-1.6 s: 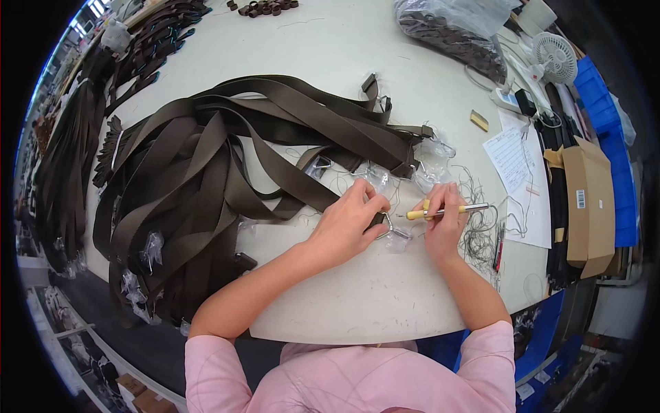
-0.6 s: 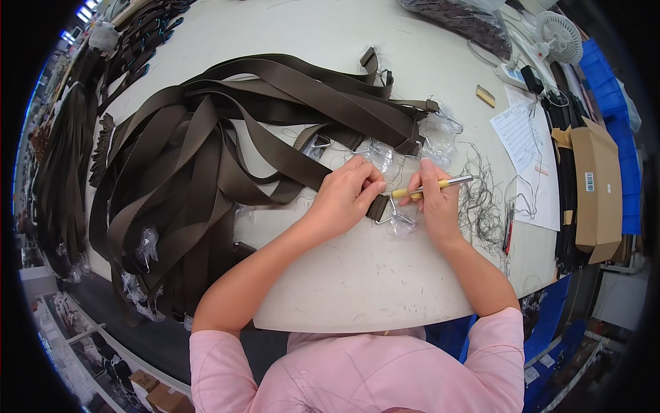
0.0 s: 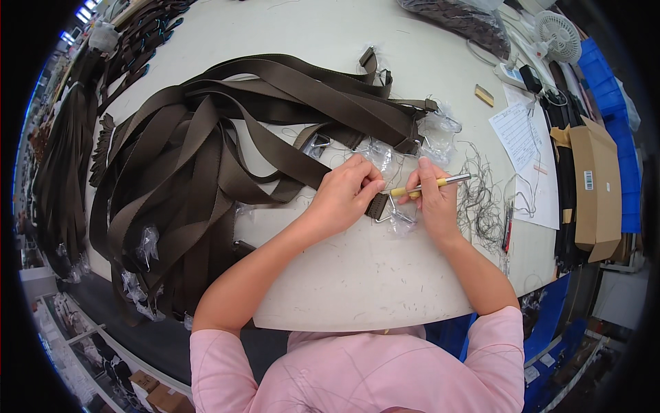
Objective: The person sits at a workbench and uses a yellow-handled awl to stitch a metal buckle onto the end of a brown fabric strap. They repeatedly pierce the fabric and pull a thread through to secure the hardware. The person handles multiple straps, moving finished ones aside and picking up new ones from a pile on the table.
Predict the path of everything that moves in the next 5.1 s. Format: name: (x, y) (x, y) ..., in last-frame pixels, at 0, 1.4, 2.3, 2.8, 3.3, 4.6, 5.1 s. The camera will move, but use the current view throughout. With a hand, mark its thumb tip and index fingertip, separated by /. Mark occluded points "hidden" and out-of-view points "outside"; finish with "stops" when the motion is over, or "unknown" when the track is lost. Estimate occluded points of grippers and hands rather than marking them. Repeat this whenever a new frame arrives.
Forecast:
yellow-handled awl: (434, 184) (429, 197) (430, 196) (437, 191) (437, 177) (429, 178) (427, 178)
right hand: (423, 159)/(409, 187) (418, 171)/(407, 205) (422, 168)/(408, 203) (435, 163)/(420, 198) (433, 149)/(414, 182) (416, 155)/(403, 183) (415, 153)/(402, 183)

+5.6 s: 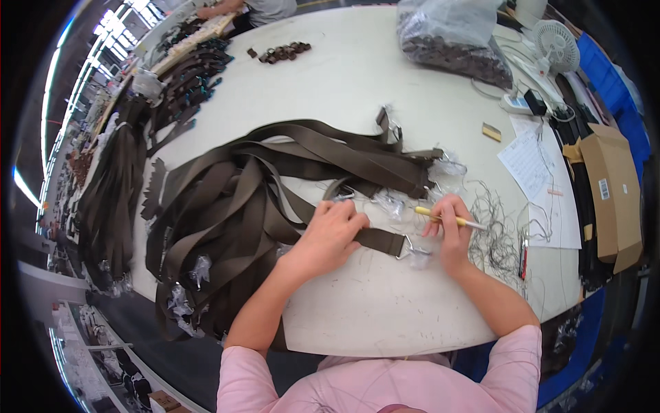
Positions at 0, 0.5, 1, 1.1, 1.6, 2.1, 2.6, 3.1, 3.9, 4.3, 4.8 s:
yellow-handled awl: (454, 219) (443, 217) (433, 227) (428, 229) (454, 215) (403, 253) (460, 201) (446, 232) (480, 198) (481, 200) (432, 231)
brown strap with metal buckle: (304, 210) (175, 235) hidden hidden hidden hidden hidden hidden hidden hidden hidden
brown strap with metal buckle: hidden (301, 226) (301, 226) (305, 225) (317, 215) (304, 217) (285, 240) (292, 229) (296, 148) (305, 246) (299, 246)
brown strap with metal buckle: hidden hidden hidden hidden (330, 195) (330, 195) (330, 195) (330, 195) (307, 125) (333, 229) (323, 225)
left hand: (356, 243)/(366, 226) (136, 299)/(141, 290) (349, 242)/(317, 203) (351, 210)/(309, 175) (436, 259)/(422, 221) (376, 208)/(370, 193) (369, 238)/(362, 232) (379, 258)/(373, 249) (307, 55)/(312, 46) (359, 273)/(375, 256) (381, 260)/(378, 232)
right hand: (447, 203)/(433, 215) (426, 211)/(420, 207) (415, 230)/(412, 223) (410, 232)/(407, 225) (433, 207)/(432, 202) (390, 262)/(397, 256) (437, 203)/(448, 200) (419, 233)/(429, 231) (458, 191)/(468, 194) (458, 194)/(468, 192) (412, 244)/(421, 235)

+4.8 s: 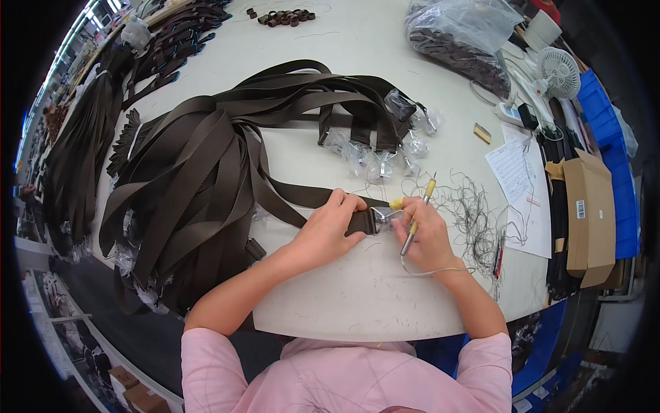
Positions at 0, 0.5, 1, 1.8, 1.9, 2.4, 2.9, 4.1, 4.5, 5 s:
yellow-handled awl: (418, 217) (394, 246) (380, 235) (394, 232) (395, 232) (398, 230) (401, 231) (432, 214) (416, 219) (414, 221)
brown strap with metal buckle: (286, 213) (272, 218) (271, 218) (275, 217) stops
brown strap with metal buckle: (305, 195) (292, 198) stops
left hand: (362, 240)/(362, 210) (346, 214)/(335, 212) (342, 204)/(338, 210) (350, 235)/(356, 208) (350, 237)/(357, 210) (345, 241)/(343, 232) (348, 225)/(360, 211) (351, 229)/(355, 223) stops
right hand: (395, 227)/(407, 219) (370, 247)/(382, 247) (368, 237)/(372, 236) (377, 233)/(385, 231) (378, 233)/(384, 229) (382, 235)/(388, 234) (382, 233)/(389, 231) (432, 192)/(407, 215) (408, 193)/(395, 226) (404, 196)/(392, 228)

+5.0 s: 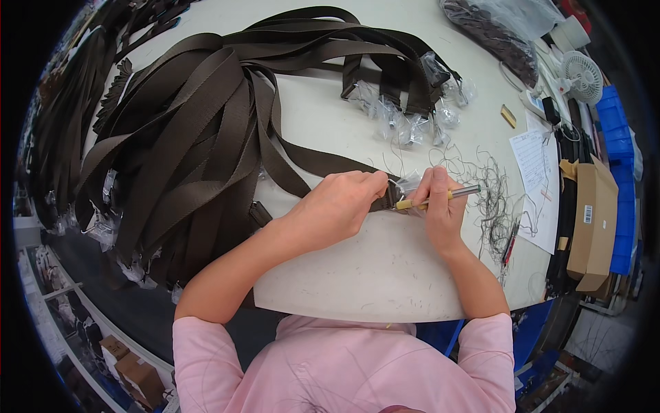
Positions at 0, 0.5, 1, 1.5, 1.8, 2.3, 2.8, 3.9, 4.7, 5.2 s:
yellow-handled awl: (443, 196) (451, 222) (425, 201) (414, 191) (418, 204) (416, 210) (431, 207) (425, 216) (424, 220) (480, 192)
left hand: (370, 199)/(373, 193) (369, 205)/(372, 193) (370, 198)/(384, 172) (372, 190)/(379, 169) (373, 195)/(378, 174) (375, 202)/(375, 194) (380, 191)/(380, 186) (383, 176)/(377, 176) stops
right hand: (437, 168)/(416, 201) (429, 211)/(426, 202) (403, 200)/(410, 197) (389, 192)/(401, 190) (398, 205)/(405, 204) (400, 217)/(406, 215) (407, 206)/(418, 209) (402, 216)/(411, 223) (401, 220)/(414, 229) (491, 183)/(449, 152)

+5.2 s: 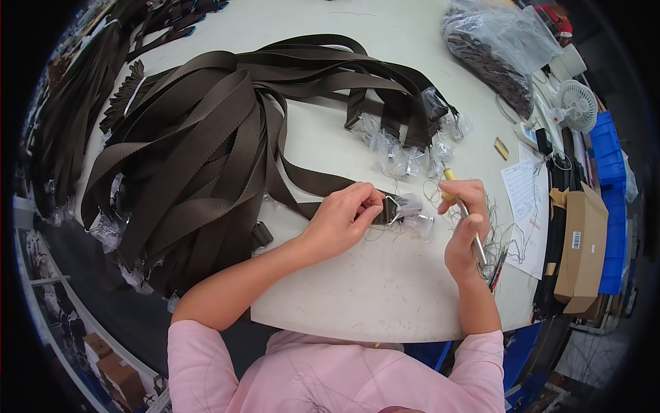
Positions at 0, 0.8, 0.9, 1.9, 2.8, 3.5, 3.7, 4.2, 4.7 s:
yellow-handled awl: (469, 224) (438, 215) (438, 216) (466, 212) (433, 219) (430, 220) (430, 220) (446, 205) (450, 200)
left hand: (376, 208)/(373, 206) (376, 211)/(369, 211) (376, 211)/(369, 211) (356, 200)/(363, 188) (368, 221)/(382, 208) (367, 221)/(382, 208) (369, 218)/(382, 204) (370, 209)/(373, 197) (375, 217)/(374, 205)
right hand: (479, 216)/(443, 186) (425, 191)/(406, 221) (425, 190)/(406, 221) (459, 184)/(434, 218) (421, 194)/(403, 222) (418, 195)/(403, 222) (420, 194)/(404, 222) (444, 177)/(422, 207) (448, 172)/(425, 205)

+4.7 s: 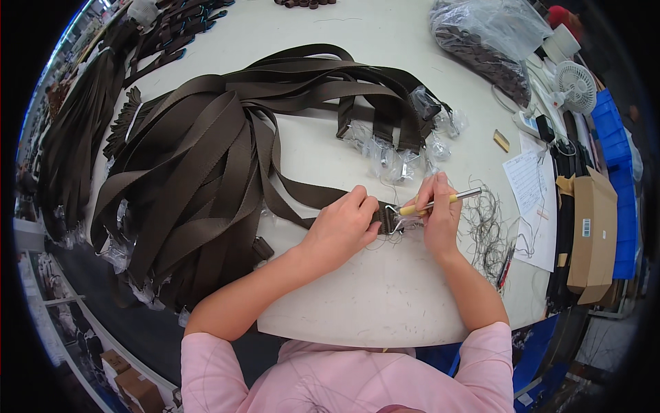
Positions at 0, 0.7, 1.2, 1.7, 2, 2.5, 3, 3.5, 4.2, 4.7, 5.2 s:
yellow-handled awl: (447, 200) (431, 198) (430, 197) (450, 208) (471, 202) (419, 209) (426, 207) (438, 200) (435, 214) stops
brown strap with metal buckle: (288, 213) (285, 214) (284, 213) (284, 212) (288, 199) (317, 209) (328, 212) (315, 238) (304, 226) (323, 238) (305, 224)
left hand: (373, 223)/(370, 212) (371, 208)/(370, 206) (372, 207)/(370, 206) (367, 235)/(368, 201) (365, 204)/(355, 206) (355, 180)/(355, 182) (365, 193)/(364, 187) (367, 249)/(385, 242) (368, 259)/(394, 246) (386, 285)/(398, 264) (378, 244)/(380, 225)
right hand: (442, 172)/(421, 207) (416, 175)/(403, 203) (414, 175)/(401, 203) (441, 183)/(421, 198) (458, 187)/(452, 171) (383, 213)/(409, 204) (392, 207)/(415, 203) (403, 202)/(430, 197) (405, 216)/(426, 213) stops

